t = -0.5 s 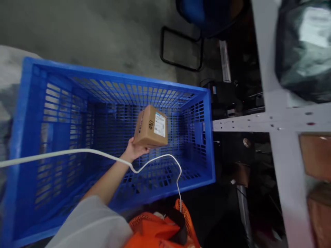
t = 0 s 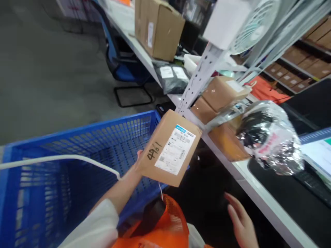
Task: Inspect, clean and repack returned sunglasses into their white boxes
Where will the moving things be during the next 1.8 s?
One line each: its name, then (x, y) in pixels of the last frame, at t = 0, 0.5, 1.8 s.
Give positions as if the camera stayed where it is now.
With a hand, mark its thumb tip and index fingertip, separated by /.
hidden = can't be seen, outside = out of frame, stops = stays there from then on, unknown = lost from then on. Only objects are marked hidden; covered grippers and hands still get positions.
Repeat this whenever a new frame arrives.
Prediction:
cardboard box marked 4961: (170, 147) (199, 151) (258, 69)
left hand: (146, 149)/(157, 152) (165, 147)/(173, 147) (258, 66)/(231, 55)
right hand: (223, 202)/(221, 187) (234, 184)/(222, 149) (220, 222)/(204, 207)

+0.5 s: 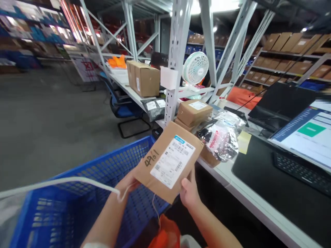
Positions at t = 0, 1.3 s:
cardboard box marked 4961: (168, 161) (201, 94)
left hand: (143, 163)/(153, 163) (197, 93)/(183, 90)
right hand: (184, 179)/(188, 157) (198, 227)/(190, 218)

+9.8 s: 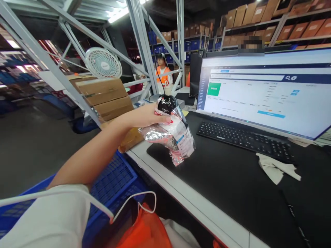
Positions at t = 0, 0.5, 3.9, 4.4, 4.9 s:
silver foil mailer bag: (171, 131) (179, 129) (176, 121) (177, 121) (184, 132)
left hand: (173, 120)/(172, 112) (179, 119)/(189, 113) (174, 123)/(172, 113) (174, 123)/(173, 116) unknown

